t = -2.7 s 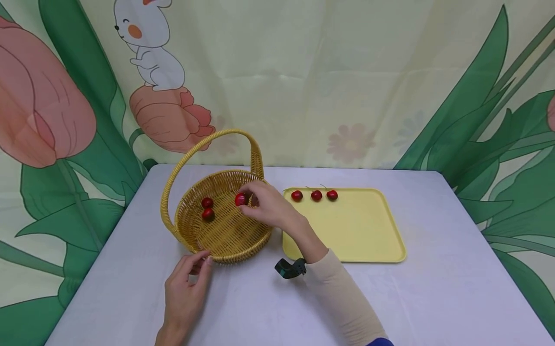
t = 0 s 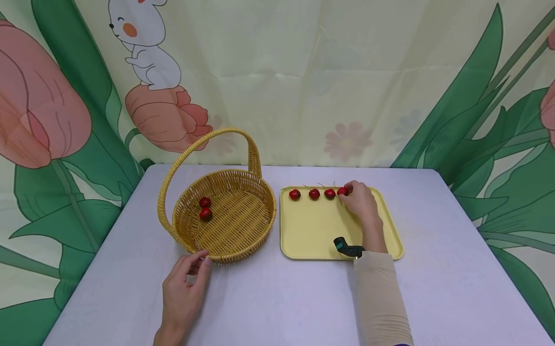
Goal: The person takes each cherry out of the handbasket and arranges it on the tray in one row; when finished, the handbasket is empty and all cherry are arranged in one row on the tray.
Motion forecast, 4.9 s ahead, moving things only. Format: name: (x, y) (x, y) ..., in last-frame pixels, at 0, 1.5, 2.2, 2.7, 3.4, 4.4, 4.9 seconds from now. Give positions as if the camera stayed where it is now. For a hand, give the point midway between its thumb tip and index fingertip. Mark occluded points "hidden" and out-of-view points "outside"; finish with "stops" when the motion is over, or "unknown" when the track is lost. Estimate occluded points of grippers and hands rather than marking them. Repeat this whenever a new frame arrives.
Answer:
right hand: (347, 192) (342, 177) (316, 170) (293, 169) (260, 176) (227, 194) (211, 201)

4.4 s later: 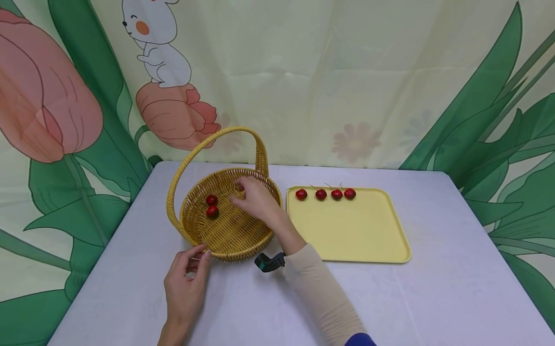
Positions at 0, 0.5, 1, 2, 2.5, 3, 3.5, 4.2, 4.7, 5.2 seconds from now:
red cherry: (212, 211) (212, 211) (212, 211) (215, 218) (214, 212) (224, 206) (240, 196) (276, 188) (301, 185) (324, 182)
right hand: (234, 192) (218, 199) (211, 208) (213, 218) (213, 214) (223, 208) (241, 198) (279, 189) (303, 187) (327, 183)

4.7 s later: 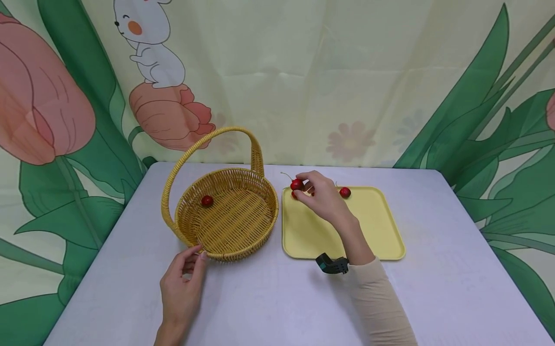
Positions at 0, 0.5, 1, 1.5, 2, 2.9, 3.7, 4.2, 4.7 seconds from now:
red cherry: (297, 185) (319, 181) (340, 183) (353, 188) (356, 192) stops
right hand: (298, 186) (322, 182) (343, 182) (357, 186) (360, 191) (359, 189) (322, 163) (280, 165) (244, 171)

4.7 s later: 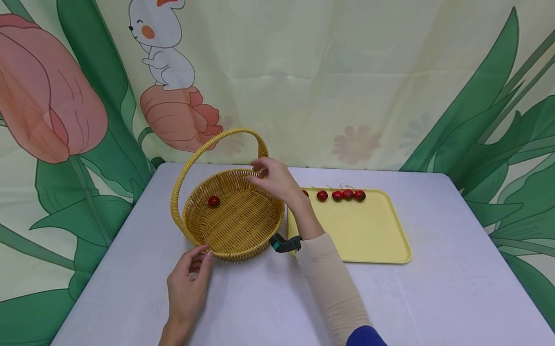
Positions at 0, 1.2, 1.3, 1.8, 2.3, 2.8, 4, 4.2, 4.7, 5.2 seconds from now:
red cherry: (213, 201) (213, 201) (213, 201) (213, 200) (212, 205) (210, 203) (256, 189) (269, 187) (306, 190) (340, 190)
right hand: (251, 172) (213, 186) (212, 189) (212, 202) (212, 208) (210, 205) (259, 191) (269, 191) (303, 194) (338, 194)

